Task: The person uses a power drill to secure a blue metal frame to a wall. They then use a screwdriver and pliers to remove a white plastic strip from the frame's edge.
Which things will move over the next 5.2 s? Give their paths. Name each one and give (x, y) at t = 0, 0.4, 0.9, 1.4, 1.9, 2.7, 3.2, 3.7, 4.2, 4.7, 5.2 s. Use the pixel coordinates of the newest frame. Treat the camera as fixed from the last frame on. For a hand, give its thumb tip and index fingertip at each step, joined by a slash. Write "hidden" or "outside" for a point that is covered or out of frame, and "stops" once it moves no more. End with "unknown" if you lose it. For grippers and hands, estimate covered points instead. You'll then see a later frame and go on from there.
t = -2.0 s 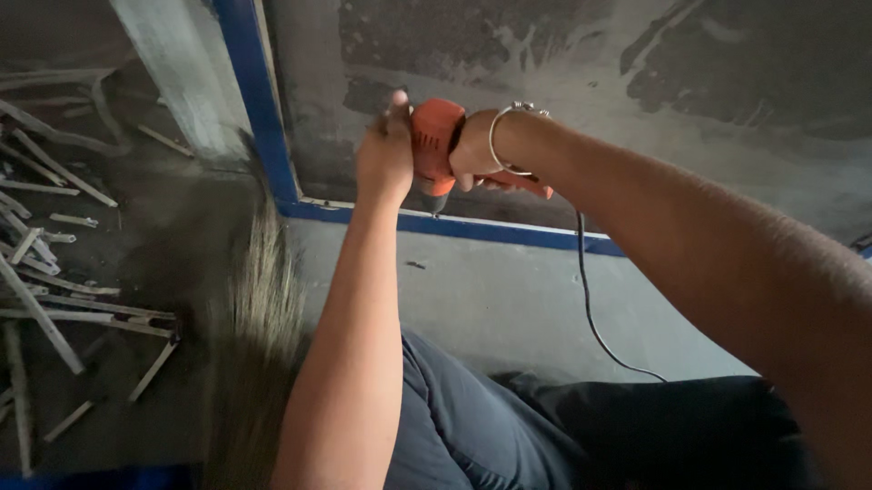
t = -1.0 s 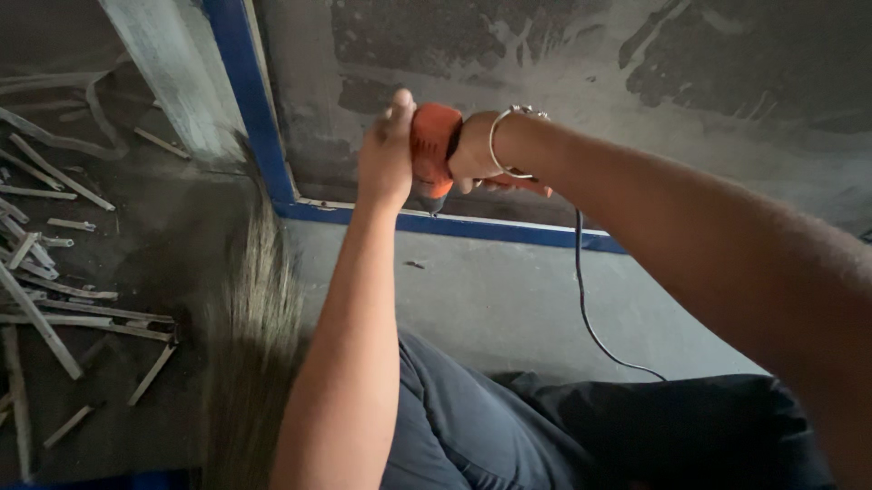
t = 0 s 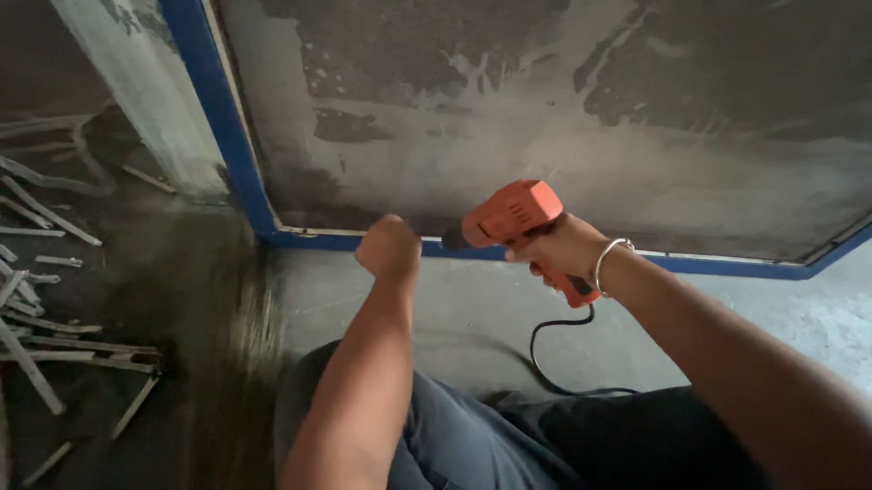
orange corded power drill: (510, 218) (509, 212) (489, 209) (455, 205) (418, 171) (414, 180) (432, 179) (406, 171) (379, 156) (378, 162) (393, 158)
left hand: (406, 229)/(402, 232) (408, 239)/(399, 241) (401, 201)/(378, 227) (417, 154)/(362, 93) (388, 136)/(325, 85) (362, 105)/(305, 71) (436, 130)/(414, 107) (394, 131)/(407, 144) (351, 119)/(361, 144) (348, 124)/(360, 142) (349, 171)/(364, 183)
right hand: (510, 258)/(517, 251) (504, 251)/(510, 246) (485, 247)/(494, 246) (452, 243)/(467, 242) (433, 217)/(445, 215) (452, 210)/(457, 204) (453, 208)/(456, 209) (414, 204)/(431, 209) (407, 177)/(423, 173) (405, 184)/(426, 179) (419, 190)/(436, 189)

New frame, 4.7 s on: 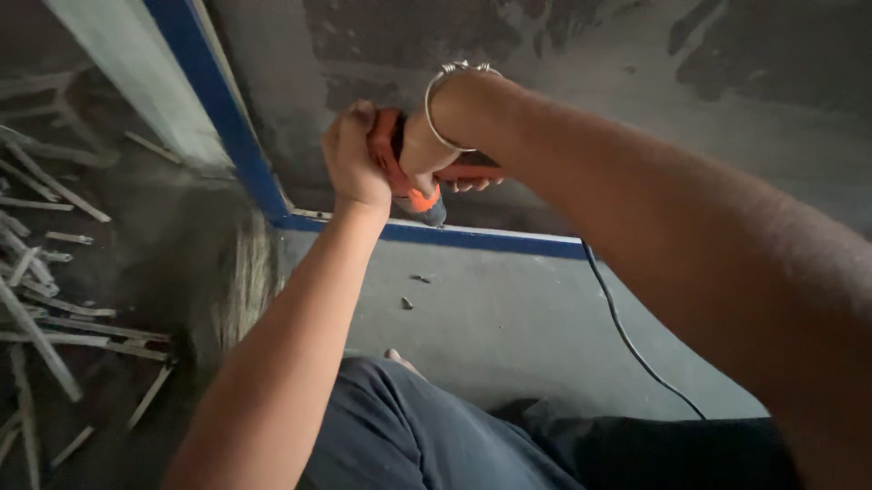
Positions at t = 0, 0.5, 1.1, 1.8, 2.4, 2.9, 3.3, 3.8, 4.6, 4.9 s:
orange corded power drill: (399, 163) (417, 162) (598, 214) (567, 222) (373, 186) (280, 143) (249, 144) (223, 137) (253, 162) (421, 207)
left hand: (363, 111)/(378, 133) (369, 160)/(387, 170) (436, 218)/(437, 225) (293, 174)/(263, 184) (248, 155)/(244, 174) (222, 167)/(240, 171) (259, 198)/(281, 202) (286, 196)/(284, 201) (323, 195)/(301, 204) (305, 199)/(303, 201)
right hand: (431, 196)/(458, 190) (448, 203)/(470, 200) (586, 263)/(595, 265) (552, 275)/(551, 263) (370, 231)/(378, 219) (313, 191)/(325, 189) (287, 190)/(302, 190) (268, 179)/(271, 178) (288, 211)/(307, 201) (404, 255)/(412, 237)

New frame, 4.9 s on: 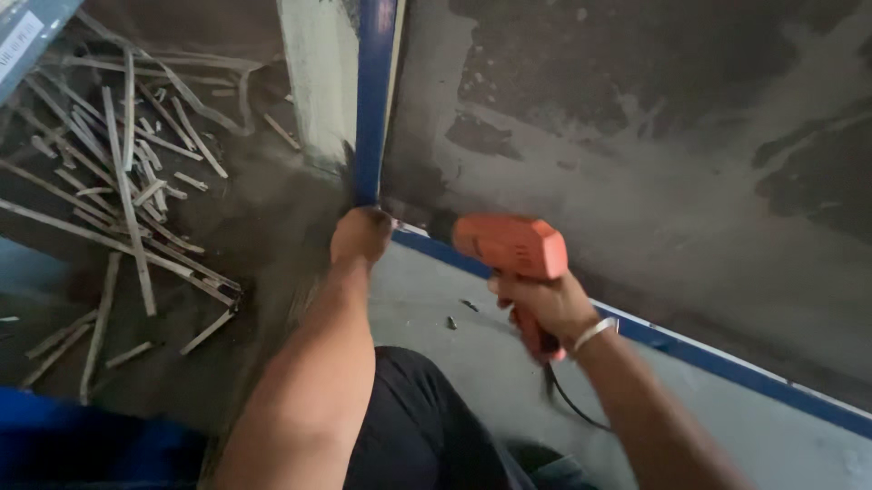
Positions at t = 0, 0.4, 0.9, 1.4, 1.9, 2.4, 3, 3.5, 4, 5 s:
orange corded power drill: (512, 249) (537, 278) (521, 277) (523, 281) (508, 255) (482, 230) (479, 229) (485, 223) (487, 225) (519, 252)
left hand: (396, 219)/(391, 220) (405, 220)/(394, 220) (402, 213)/(383, 221) (401, 209)/(385, 214) (378, 183)/(352, 165) (385, 184)/(349, 151) (373, 182)/(347, 152) (369, 183)/(347, 149) (366, 184)/(348, 150) (386, 170)/(394, 179)
right hand: (488, 284)/(494, 273) (516, 311)/(510, 300) (502, 304)/(490, 303) (504, 306)/(494, 307) (490, 282)/(478, 282) (463, 251)/(454, 251) (459, 258)/(455, 251) (469, 248)/(462, 250) (474, 247)/(467, 251) (507, 269)/(499, 272)

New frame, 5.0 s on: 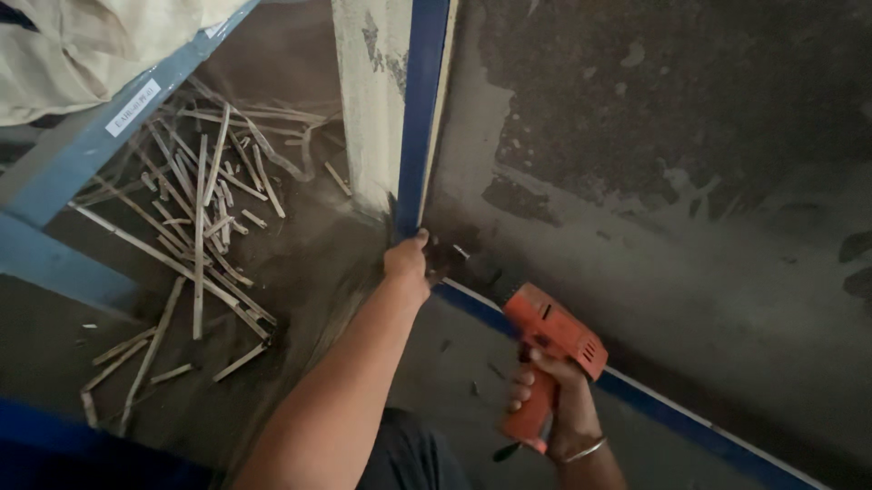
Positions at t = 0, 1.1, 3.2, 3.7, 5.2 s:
orange corded power drill: (552, 332) (568, 330) (807, 286) (822, 149) outside
left hand: (426, 229)/(433, 238) (450, 270)/(452, 276) outside outside outside
right hand: (535, 350)/(528, 352) (555, 355)/(539, 351) (703, 302)/(686, 284) (686, 237)/(682, 178) (678, 26)/outside

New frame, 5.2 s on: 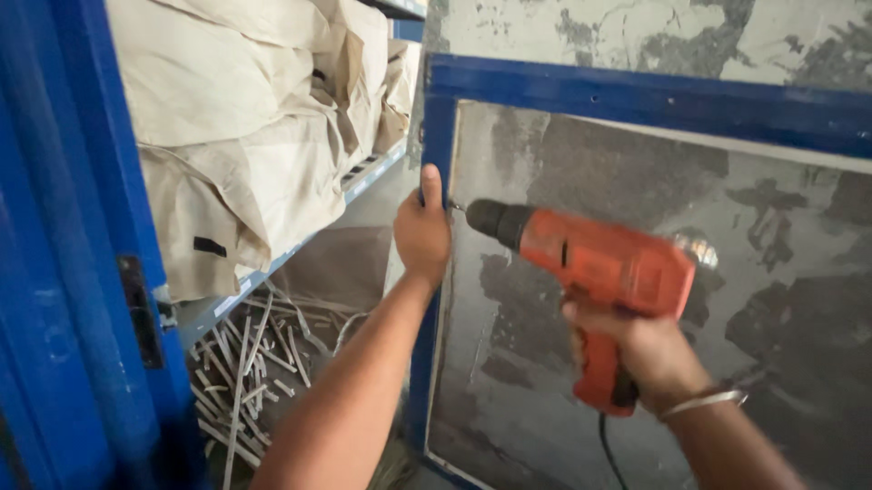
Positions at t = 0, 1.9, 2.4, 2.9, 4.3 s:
orange corded power drill: (602, 265) hidden hidden outside outside
left hand: (430, 168)/(450, 209) (495, 200)/(501, 183) (488, 188)/(487, 178) (587, 271)/(581, 256) outside

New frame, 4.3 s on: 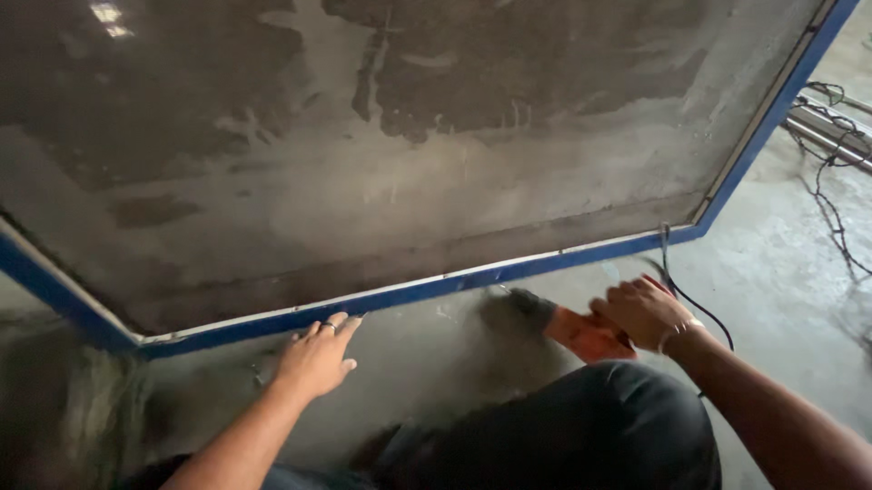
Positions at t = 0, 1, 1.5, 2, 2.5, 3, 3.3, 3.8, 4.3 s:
orange corded power drill: (589, 335) (672, 349) stops
blue-handled pliers: hidden hidden hidden hidden outside outside outside (860, 489) (733, 295)
left hand: (352, 364)/(353, 317) (277, 371)/(245, 370) (300, 351)/(271, 314) (275, 294)/(289, 311) (311, 350)/(290, 339) (331, 375)/(305, 355) (331, 374)/(302, 360) (330, 367)/(301, 359) (321, 345)/(308, 337)
right hand: (611, 324)/(597, 312) (679, 220)/(679, 223) (685, 210)/(685, 213) (465, 251)/(448, 231) (813, 339)/(813, 329) outside outside (816, 471)/(825, 484) (684, 279)/(683, 295)

